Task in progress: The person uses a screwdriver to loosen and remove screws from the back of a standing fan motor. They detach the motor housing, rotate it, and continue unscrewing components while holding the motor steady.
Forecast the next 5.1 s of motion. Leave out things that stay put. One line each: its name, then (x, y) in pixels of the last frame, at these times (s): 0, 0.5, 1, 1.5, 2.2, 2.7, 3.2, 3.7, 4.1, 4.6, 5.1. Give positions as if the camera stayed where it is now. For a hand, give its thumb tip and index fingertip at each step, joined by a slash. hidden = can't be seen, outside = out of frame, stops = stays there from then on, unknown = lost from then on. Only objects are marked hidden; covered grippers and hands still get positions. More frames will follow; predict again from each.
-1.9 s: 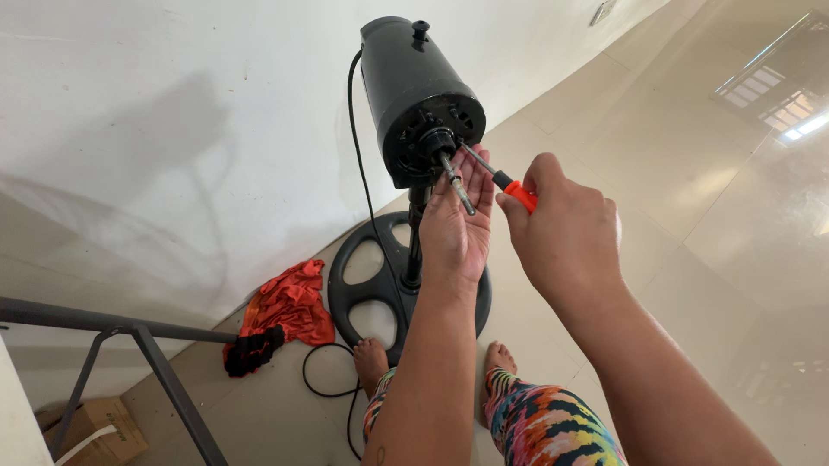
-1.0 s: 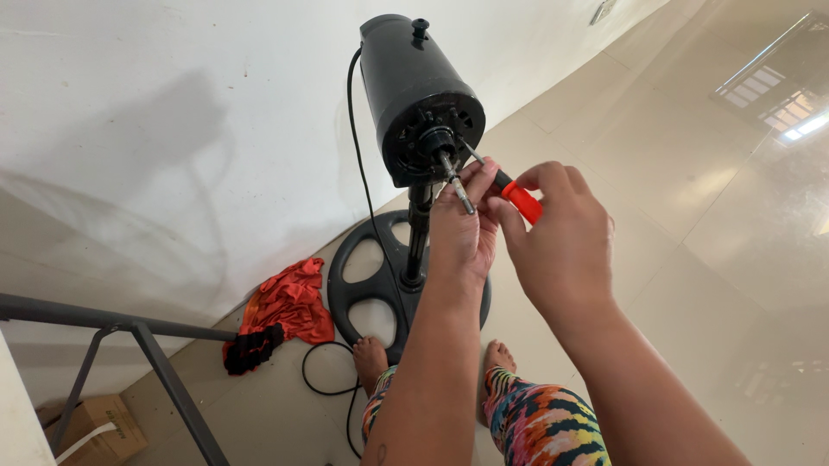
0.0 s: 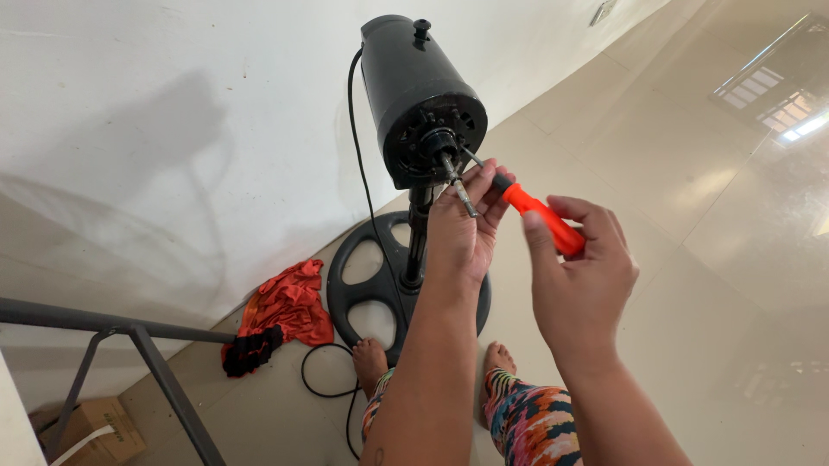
orange-handled screwdriver: (519, 198) (512, 201) (544, 203) (527, 198) (511, 200) (512, 200) (499, 199) (500, 202) (504, 205) (510, 202) (514, 198)
left hand: (485, 168)/(492, 166) (479, 170)/(490, 158) (473, 165)/(477, 166) (463, 147)/(464, 141) (478, 159)/(477, 148) (479, 161)/(477, 150) (472, 153)/(473, 152) (477, 167)/(476, 170) (474, 172)/(485, 165) (488, 188)/(492, 172) (486, 176)/(485, 166)
right hand: (536, 215)/(553, 208) (531, 218)/(535, 219) (571, 217)/(571, 219) (560, 212)/(561, 219) (561, 209)/(553, 228) (560, 207)/(552, 226) (546, 222)/(534, 222) (508, 239)/(516, 232) (520, 232)/(527, 237) (520, 232)/(545, 214) (524, 222)/(536, 213)

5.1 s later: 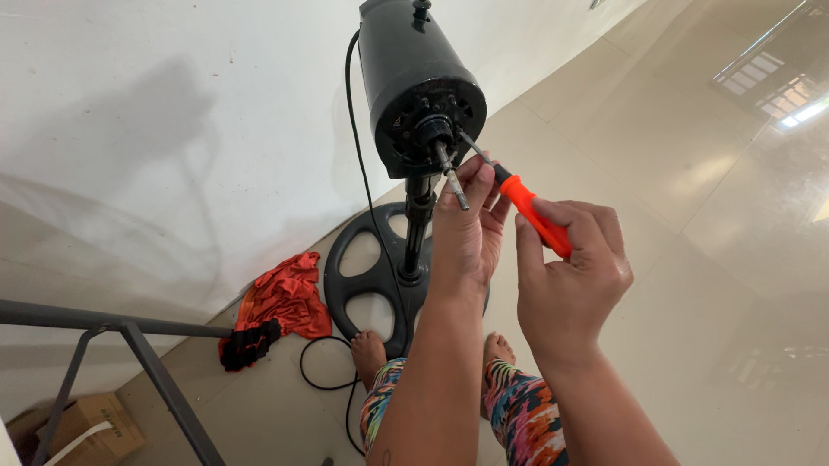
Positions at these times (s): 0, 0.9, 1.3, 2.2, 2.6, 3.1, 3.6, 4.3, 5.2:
orange-handled screwdriver: (514, 190) (530, 187) (530, 192) (557, 220) (559, 229) (547, 247) (534, 257) (478, 208) (444, 179)
black standing fan motor head: (420, 85) (420, 85) (420, 85) (420, 85) (420, 85) (420, 85) (420, 85) (420, 85) (383, 34)
left hand: (485, 167)/(484, 157) (462, 131)/(474, 130) (460, 128)/(472, 129) (460, 234)/(468, 228) (394, 221)/(405, 214) (441, 275)/(447, 268) (422, 270)/(428, 260) (330, 101)/(333, 87) (359, 51)/(380, 75)
right hand: (525, 216)/(538, 206) (541, 215)/(553, 208) (543, 221)/(550, 216) (580, 232)/(595, 227) (586, 239)/(595, 236) (582, 253)/(589, 249) (565, 276)/(578, 279) (483, 211)/(465, 223) (444, 194)/(434, 192)

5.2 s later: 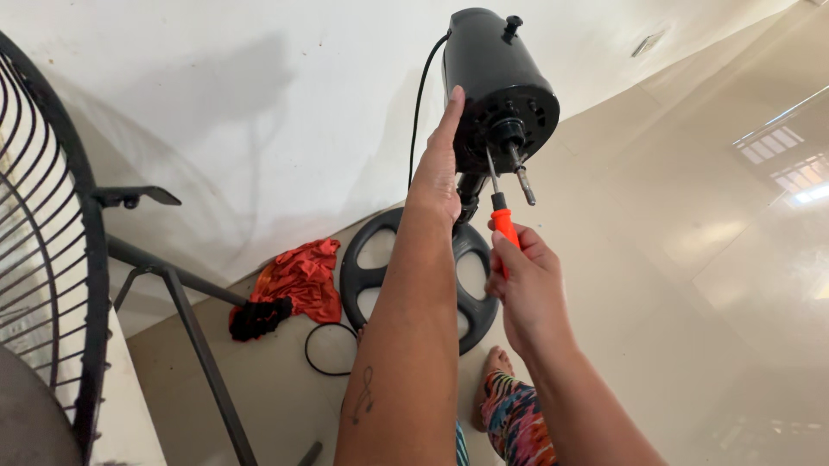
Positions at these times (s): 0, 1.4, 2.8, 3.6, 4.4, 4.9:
orange-handled screwdriver: (503, 220) (503, 216) (494, 215) (545, 313) (542, 323) (522, 305)
black standing fan motor head: (496, 89) (498, 113) (505, 124) (514, 119) (525, 129) (514, 120)
left hand: (458, 96)/(456, 116) (491, 99)/(431, 131) (489, 102)/(444, 133) (502, 114)/(420, 141) (521, 97)/(402, 77) (559, 114)/(501, 18)
right hand: (501, 233)/(489, 229) (511, 224)/(488, 226) (494, 217)/(480, 241) (542, 318)/(523, 319) (550, 339)/(549, 326) (524, 326)/(549, 307)

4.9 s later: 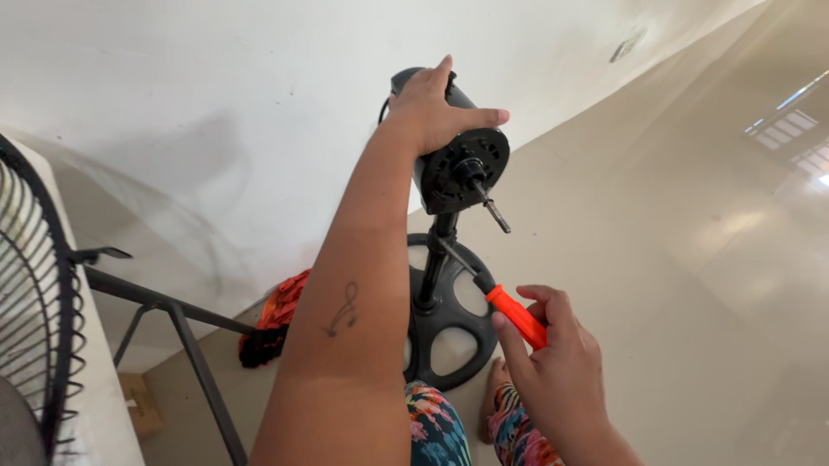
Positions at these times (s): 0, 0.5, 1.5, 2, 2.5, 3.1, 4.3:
orange-handled screwdriver: (500, 299) (543, 226) (524, 216) (522, 217) (523, 215) (519, 211) (516, 206)
left hand: (504, 125)/(444, 57) (499, 115)/(458, 69) (498, 111)/(458, 71) (498, 113)/(458, 72) (498, 114)/(457, 74) (496, 118)/(456, 78) (490, 116)/(447, 75)
right hand: (503, 318)/(526, 296) (549, 240)/(560, 237) (525, 229)/(544, 229) (524, 229)/(541, 230) (522, 225)/(540, 227) (518, 224)/(535, 223) (512, 218)/(536, 221)

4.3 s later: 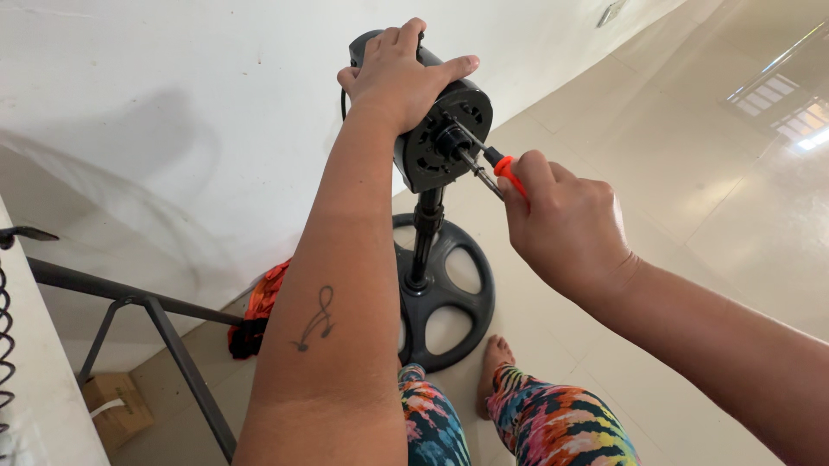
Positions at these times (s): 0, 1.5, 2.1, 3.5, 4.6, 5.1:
orange-handled screwdriver: (505, 167) (513, 164) (529, 165) (529, 166) (522, 167) (518, 155)
right hand: (502, 181)/(527, 183) (514, 149)/(536, 183) (517, 173)/(549, 169) (521, 174)/(550, 177) (520, 155)/(520, 176) (510, 152)/(488, 146)

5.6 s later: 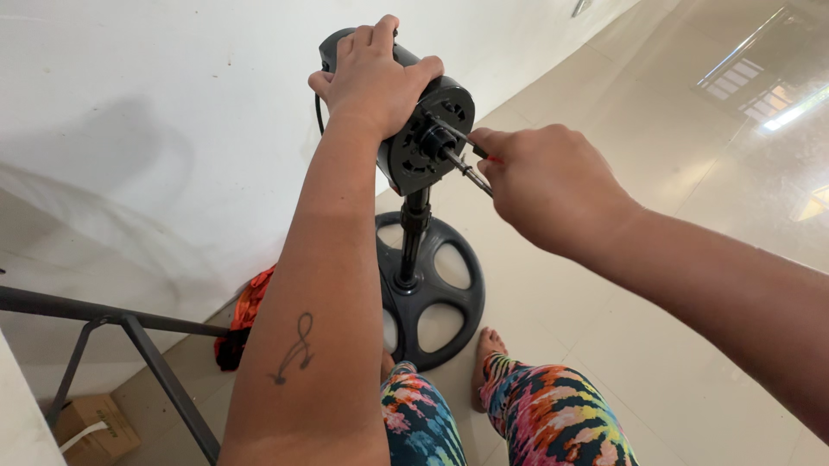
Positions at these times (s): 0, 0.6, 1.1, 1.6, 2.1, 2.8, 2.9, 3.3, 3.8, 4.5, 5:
orange-handled screwdriver: (490, 157) (499, 165) (495, 161) (486, 158) (490, 147) (498, 154) (500, 154) (511, 179) (527, 177) (550, 175) (524, 168)
right hand: (489, 168)/(476, 141) (493, 152)/(477, 160) (481, 135)/(462, 150) (465, 146)/(454, 153) (470, 151)/(471, 162) (473, 127)/(468, 149) (468, 127)/(461, 147) (453, 132)/(457, 156) (486, 152)/(474, 152) (477, 128)/(484, 143) (473, 135)/(477, 166)

